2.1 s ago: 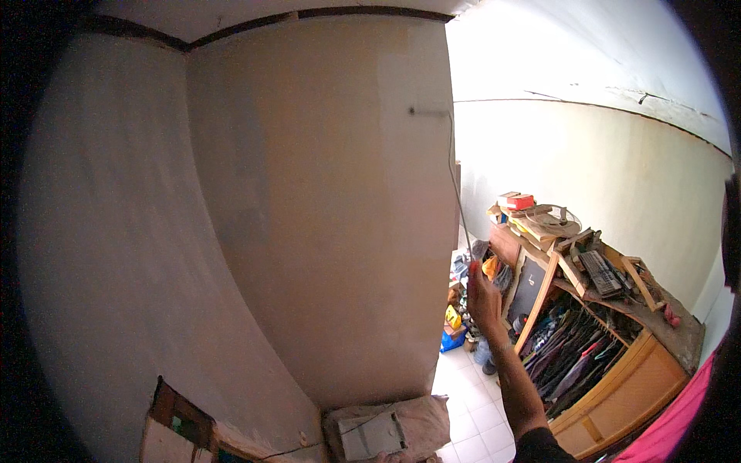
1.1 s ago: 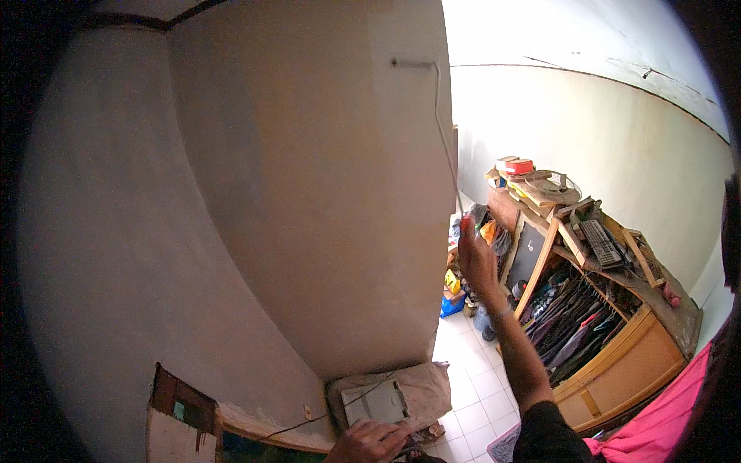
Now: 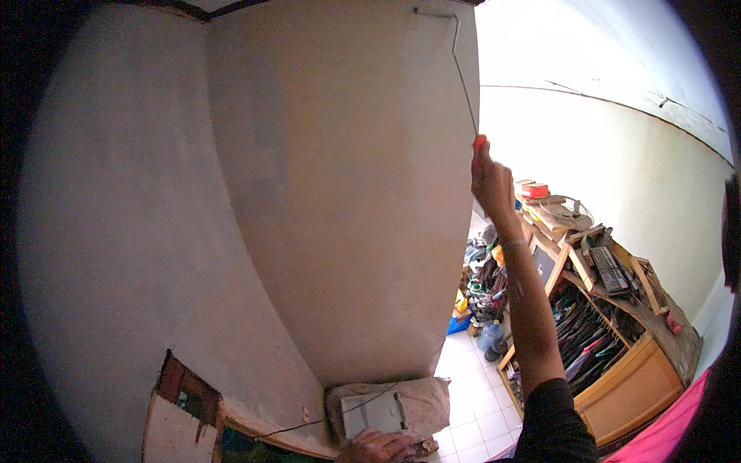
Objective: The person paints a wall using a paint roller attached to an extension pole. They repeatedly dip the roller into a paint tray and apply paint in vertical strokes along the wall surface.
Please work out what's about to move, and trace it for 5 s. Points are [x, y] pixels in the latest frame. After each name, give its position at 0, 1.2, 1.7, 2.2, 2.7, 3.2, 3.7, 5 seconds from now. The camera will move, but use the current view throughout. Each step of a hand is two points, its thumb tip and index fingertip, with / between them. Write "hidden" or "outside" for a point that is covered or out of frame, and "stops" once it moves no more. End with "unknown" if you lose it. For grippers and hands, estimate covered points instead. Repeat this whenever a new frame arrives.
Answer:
long paint roller with orange handle: [465, 93] [457, 79] [456, 191] [452, 288] [444, 288] [444, 305] [435, 287] [451, 95]
right hand: [479, 162]/[489, 143] [474, 148]/[480, 120] [467, 279]/[475, 256] [457, 363]/[467, 345] [447, 369]/[457, 351] [447, 375]/[456, 359] [439, 363]/[448, 345] [459, 164]/[467, 140]

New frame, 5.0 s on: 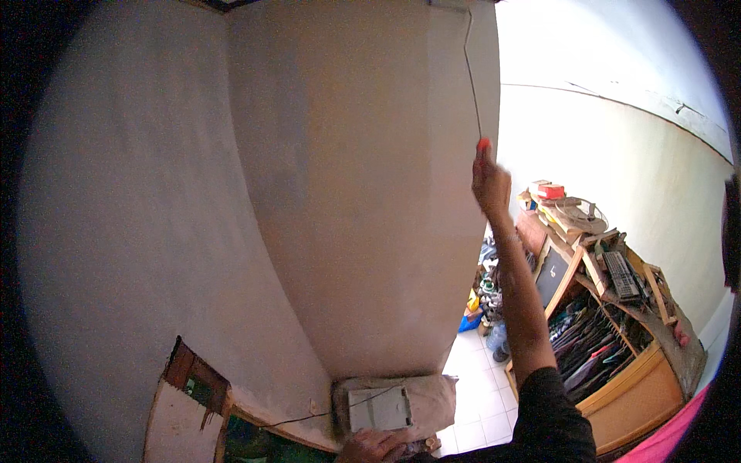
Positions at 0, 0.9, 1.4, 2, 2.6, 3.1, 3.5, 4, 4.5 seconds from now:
long paint roller with orange handle: [474, 90] [459, 285] [502, 145] [484, 294] [503, 418] [417, 421] [389, 415] stops
left hand: [403, 455]/[409, 441] [409, 457]/[417, 443] [411, 456]/[418, 443] [425, 462]/[432, 448] outside/[408, 457] outside outside stops
right hand: [480, 160]/[489, 137] [456, 367]/[468, 349] [507, 225]/[523, 202] [483, 366]/[493, 349] outside/[524, 453] [455, 434]/[458, 431] [424, 418]/[424, 414] stops

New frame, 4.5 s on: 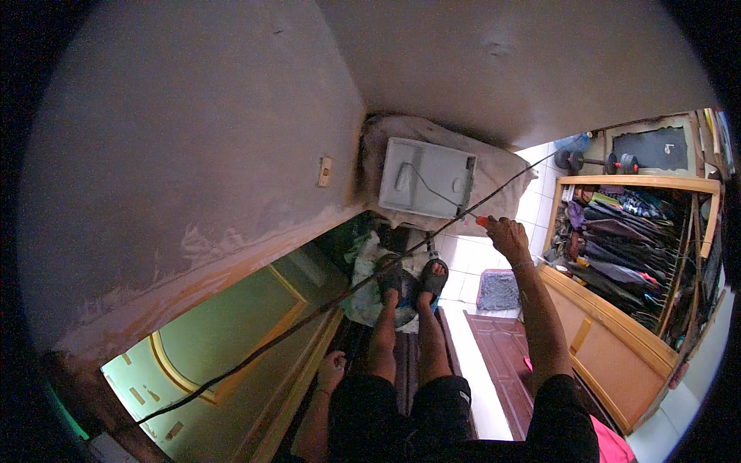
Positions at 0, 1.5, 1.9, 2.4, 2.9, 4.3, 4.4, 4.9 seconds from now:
long paint roller with orange handle: [443, 198] [476, 202] [468, 208] [455, 219] [471, 250] hidden hidden hidden
left hand: [343, 357]/[341, 353] [533, 371]/[547, 345] [575, 434]/[572, 430] [524, 425]/[542, 410] [501, 389]/[514, 366] unknown
right hand: [488, 233]/[490, 221] [513, 243]/[516, 232] [507, 248]/[508, 238] [475, 264]/[479, 268] [473, 322]/[479, 316] unknown

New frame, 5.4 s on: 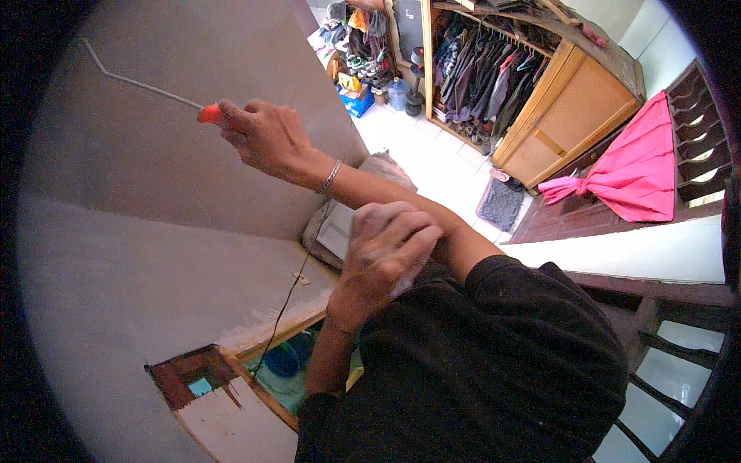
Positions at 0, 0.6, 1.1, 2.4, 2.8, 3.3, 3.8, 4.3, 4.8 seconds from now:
long paint roller with orange handle: [150, 88] [179, 68] [233, 59] [245, 91] [260, 88] [223, 53] [278, 105] [255, 70] [224, 31]
left hand: [425, 241]/[436, 224] [471, 283]/[472, 263] [364, 265]/[361, 253] [371, 255]/[370, 248] [374, 249]/[373, 243] [309, 121]/[284, 112] [345, 151]/[344, 154] [318, 113]/[318, 123] [288, 70]/[292, 82]
right hand: [229, 135]/[226, 111] [259, 129]/[257, 98] [303, 136]/[302, 109] [313, 160]/[310, 141] [325, 153]/[322, 130] [304, 133]/[297, 95] [353, 182]/[346, 148] [333, 141]/[327, 114] [303, 104]/[300, 74]

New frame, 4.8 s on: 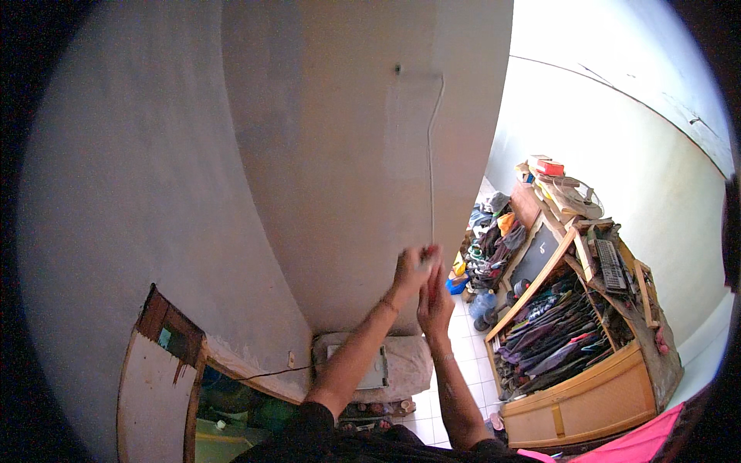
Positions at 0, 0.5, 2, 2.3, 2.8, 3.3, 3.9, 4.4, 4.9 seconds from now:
long paint roller with orange handle: [431, 174] [421, 203] [418, 191] [418, 53] [401, 186] [433, 40] [435, 101] [435, 183] [441, 37]
left hand: [439, 249]/[432, 257] [426, 281]/[421, 283] [428, 265]/[419, 274] [438, 119]/[432, 146] [412, 261]/[406, 276] [454, 102]/[447, 126] [452, 174]/[442, 198] [450, 258]/[442, 273] [464, 102]/[462, 124]
right hand: [426, 284]/[444, 263] [416, 311]/[434, 291] [415, 302]/[430, 281] [420, 173]/[444, 143] [395, 305]/[415, 280] [442, 149]/[460, 119] [438, 222]/[456, 198] [433, 298]/[452, 273] [454, 140]/[470, 115]

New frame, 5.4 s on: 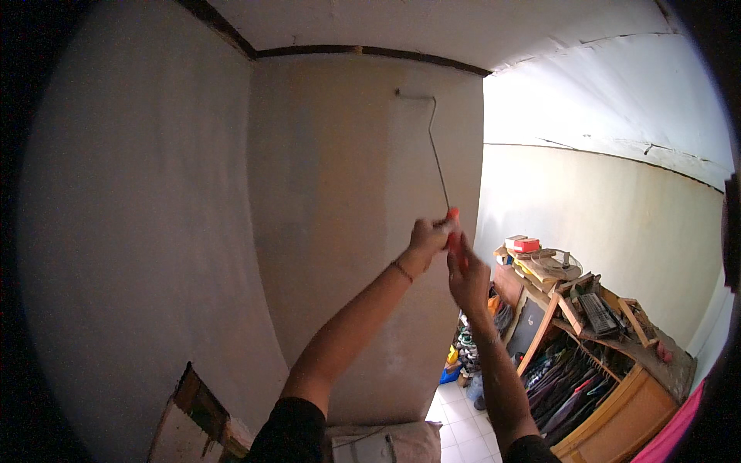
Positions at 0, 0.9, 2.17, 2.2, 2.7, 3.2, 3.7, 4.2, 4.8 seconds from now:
long paint roller with orange handle: [438, 167] [444, 179] [435, 159] [434, 169] [420, 321] [416, 338] [416, 351] [414, 357] [421, 351]
left hand: [454, 218]/[455, 232] [462, 229]/[457, 248] [449, 203]/[448, 219] [448, 218]/[447, 233] [430, 382]/[427, 388] [425, 401]/[423, 403] [422, 409]/[419, 412] [421, 414]/[418, 416] [429, 410]/[427, 410]
right hand: [450, 252]/[461, 230] [459, 268]/[468, 241] [449, 236]/[456, 213] [446, 252]/[455, 227] [427, 413]/[436, 391] [425, 425]/[433, 406] [420, 429]/[427, 413] [418, 433]/[425, 417] [429, 429]/[436, 414]

